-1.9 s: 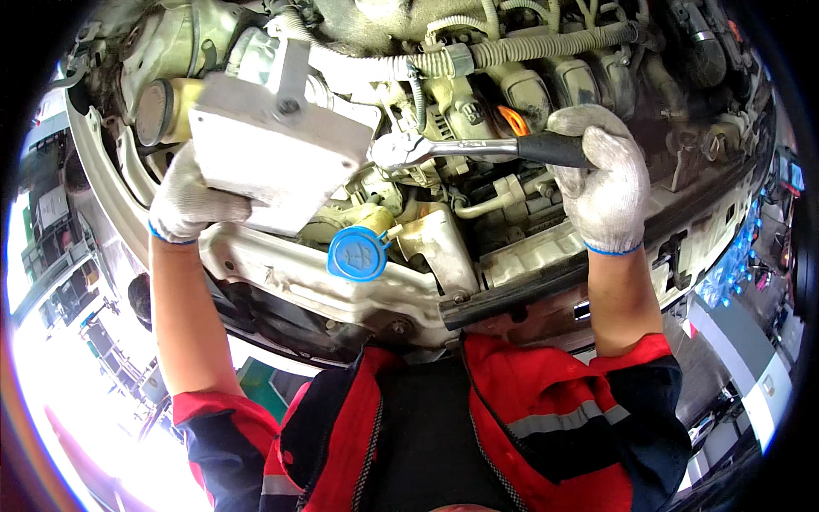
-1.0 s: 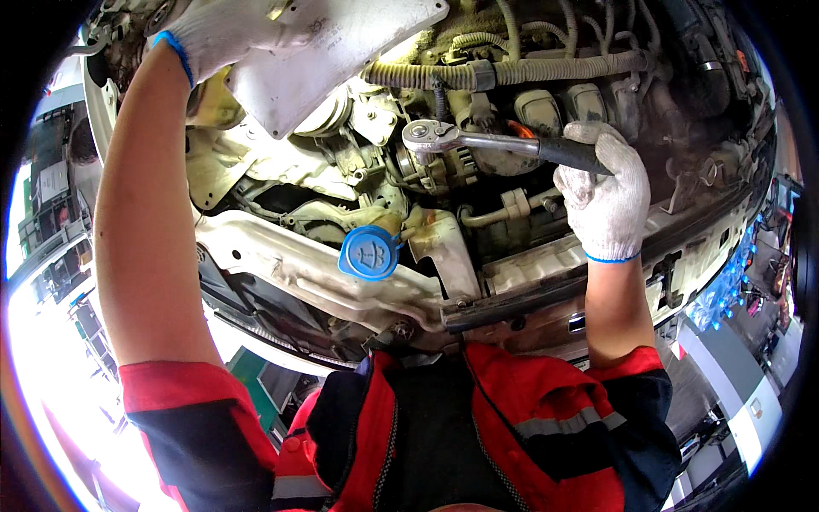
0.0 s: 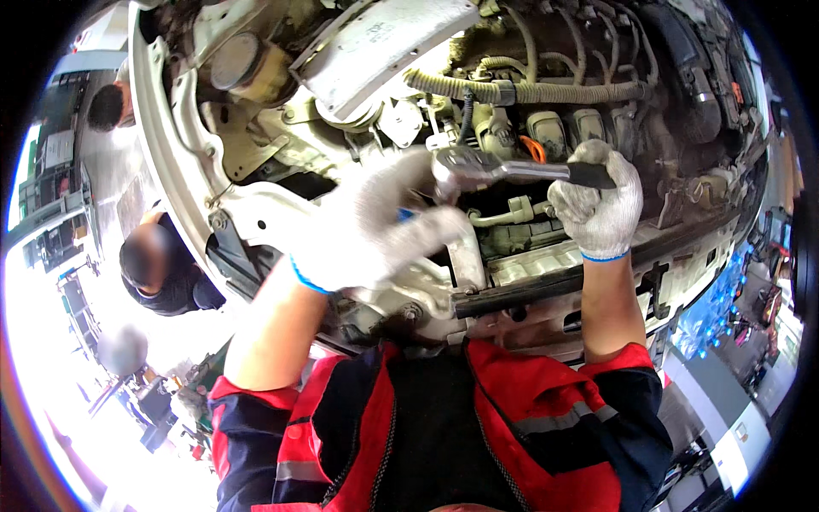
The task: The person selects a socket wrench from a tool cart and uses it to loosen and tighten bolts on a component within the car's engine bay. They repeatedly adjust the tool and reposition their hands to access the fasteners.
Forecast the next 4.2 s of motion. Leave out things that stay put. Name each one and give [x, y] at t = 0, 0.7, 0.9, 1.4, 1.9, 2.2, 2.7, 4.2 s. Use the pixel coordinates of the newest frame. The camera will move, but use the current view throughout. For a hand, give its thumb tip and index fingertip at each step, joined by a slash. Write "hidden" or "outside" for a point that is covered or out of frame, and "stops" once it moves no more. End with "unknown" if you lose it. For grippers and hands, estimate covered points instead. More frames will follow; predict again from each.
ratchet socket wrench with black grip: [531, 170] [481, 177] [450, 162] [438, 164] [432, 179] [425, 188] hidden hidden
left hand: [458, 214]/[450, 173] [374, 219]/[369, 191] [332, 178]/[336, 158] [395, 172]/[405, 159] [405, 166]/[419, 154] [390, 172]/[399, 161] [396, 180]/[410, 168] [396, 180]/[401, 174]
right hand: [623, 157]/[587, 156] [603, 173]/[572, 154] [514, 159]/[499, 143] [449, 166]/[435, 157] [444, 179]/[422, 174] [454, 198]/[436, 194] [435, 201]/[429, 195] [431, 207]/[428, 199]

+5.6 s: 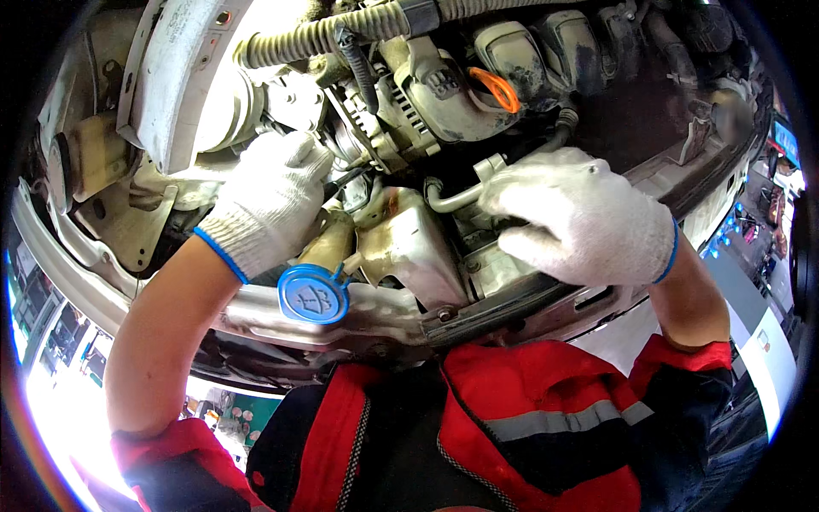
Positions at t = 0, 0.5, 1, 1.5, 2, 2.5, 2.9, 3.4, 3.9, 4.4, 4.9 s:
ratchet socket wrench with black grip: [330, 188] [334, 182] [342, 177] [350, 172] [343, 176] hidden hidden hidden hidden hidden [336, 185]
left hand: [311, 194]/[319, 174] [325, 206]/[306, 192] [324, 200]/[316, 196] [320, 211]/[313, 209] [320, 209]/[317, 206] [327, 198]/[325, 180] [319, 175]/[324, 161] [306, 143]/[314, 125] [329, 147]/[324, 131] [306, 174]/[299, 149] [160, 283]/[139, 241]
right hand: [511, 237]/[500, 205] [438, 203]/[454, 194] [505, 204]/[498, 184] [472, 233]/[463, 201] [423, 297]/[436, 180] [442, 276]/[460, 204] [418, 203]/[422, 177] [397, 193]/[413, 171] [389, 220]/[388, 211] [323, 192]/[308, 136] [366, 191]/[340, 191]

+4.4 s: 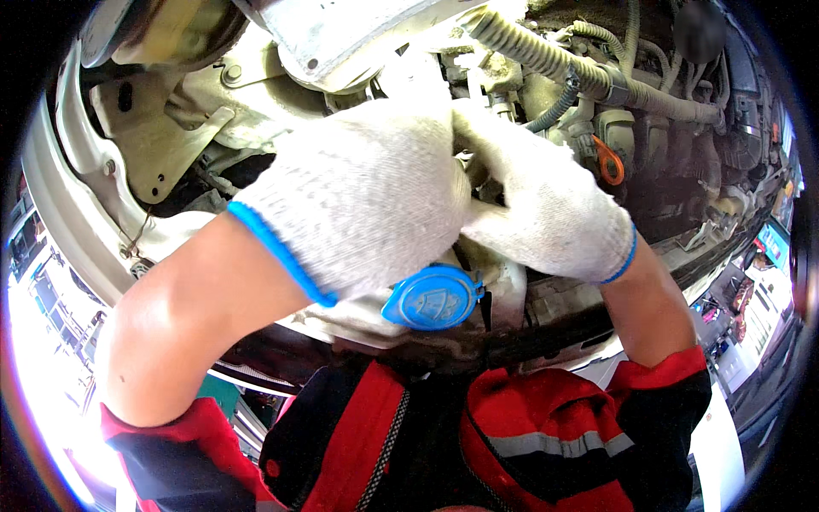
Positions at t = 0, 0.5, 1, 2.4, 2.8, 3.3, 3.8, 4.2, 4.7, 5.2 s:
ratchet socket wrench with black grip: hidden [449, 191] [443, 194] [462, 203] [441, 193] [445, 189] [433, 185] [434, 191] [430, 194] hidden
left hand: [435, 170]/[420, 139] [182, 241]/[172, 171] [187, 274]/[180, 205] [197, 281]/[184, 207] [202, 286]/[186, 210] [215, 297]/[190, 214] [219, 303]/[192, 215] stops
right hand: [448, 197]/[444, 132] [479, 208]/[461, 200] [475, 234]/[454, 224] [459, 216]/[457, 211] [444, 221]/[462, 218] [461, 233]/[467, 227] [441, 218]/[443, 217] [440, 220]/[448, 213] [436, 219]/[440, 218] [432, 225]/[441, 218]

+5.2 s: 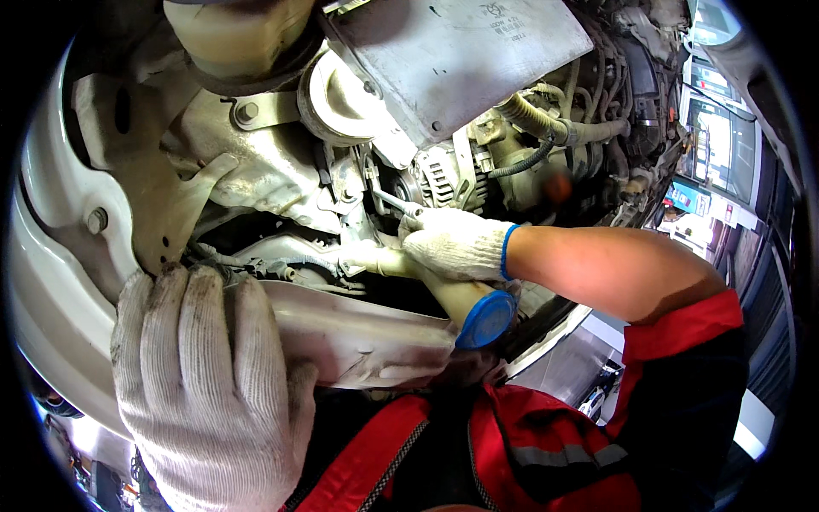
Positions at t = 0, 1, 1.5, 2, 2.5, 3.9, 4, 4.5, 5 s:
left hand: [276, 383]/[243, 282] [276, 400]/[239, 283] [269, 363]/[240, 279] [313, 365]/[253, 277] [307, 374]/[251, 279] [283, 396]/[240, 288] [284, 392]/[241, 285] [301, 358]/[281, 266] [374, 308]/[358, 284]
right hand: [417, 262]/[419, 255] [392, 265]/[401, 257] [377, 256]/[387, 257] [392, 266]/[395, 248] [392, 266]/[392, 254] [393, 276]/[398, 251] [389, 270]/[401, 251] [389, 270]/[395, 251] [390, 268]/[393, 251]

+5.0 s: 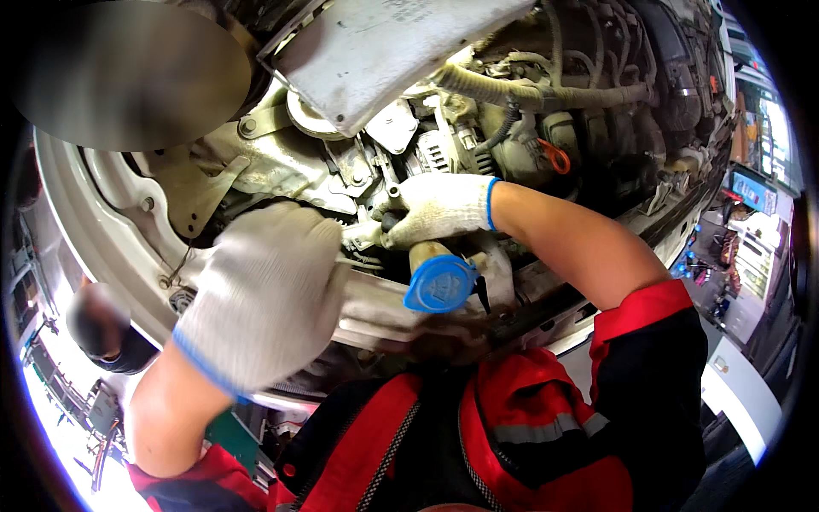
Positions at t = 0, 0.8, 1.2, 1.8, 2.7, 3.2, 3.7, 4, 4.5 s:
ratchet socket wrench with black grip: [390, 221] [376, 210] [374, 205] [373, 201] [363, 215] [327, 211] hidden hidden hidden
left hand: [328, 270]/[313, 250] [368, 237]/[358, 220] [365, 227]/[337, 215] [364, 217]/[337, 207] [368, 223]/[339, 209] [299, 230]/[297, 205] [256, 257]/[256, 231] stops
right hand: [387, 244]/[400, 230] [410, 220]/[406, 218] [519, 217]/[507, 189] [502, 204]/[503, 182] [498, 207]/[501, 187] [504, 204]/[500, 172] [502, 189]/[495, 166] [472, 218]/[466, 206] [406, 229]/[397, 211]

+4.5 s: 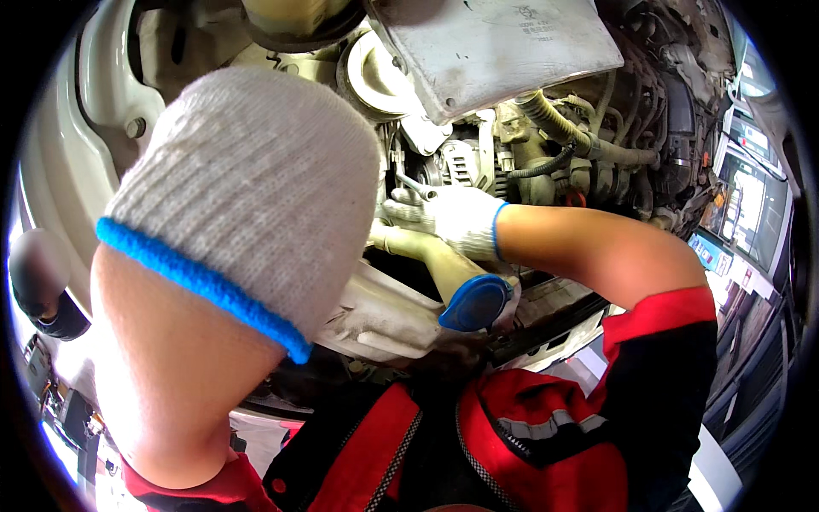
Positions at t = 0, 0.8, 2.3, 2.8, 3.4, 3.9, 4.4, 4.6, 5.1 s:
ratchet socket wrench with black grip: hidden hidden [320, 183] [318, 187] [319, 189] [313, 192] [342, 182] stops
left hand: [275, 239]/[284, 204] [302, 195]/[297, 187] [295, 204]/[293, 184] [286, 216]/[294, 176] [291, 215]/[305, 174] [280, 211]/[272, 190] [295, 190]/[287, 178] stops
right hand: [408, 234]/[398, 214] [379, 214]/[387, 208] [352, 196]/[351, 200] [354, 197]/[351, 203] [341, 206]/[340, 207] [393, 226]/[390, 220] [425, 202]/[422, 194] [420, 201]/[409, 188] [427, 210]/[426, 195]

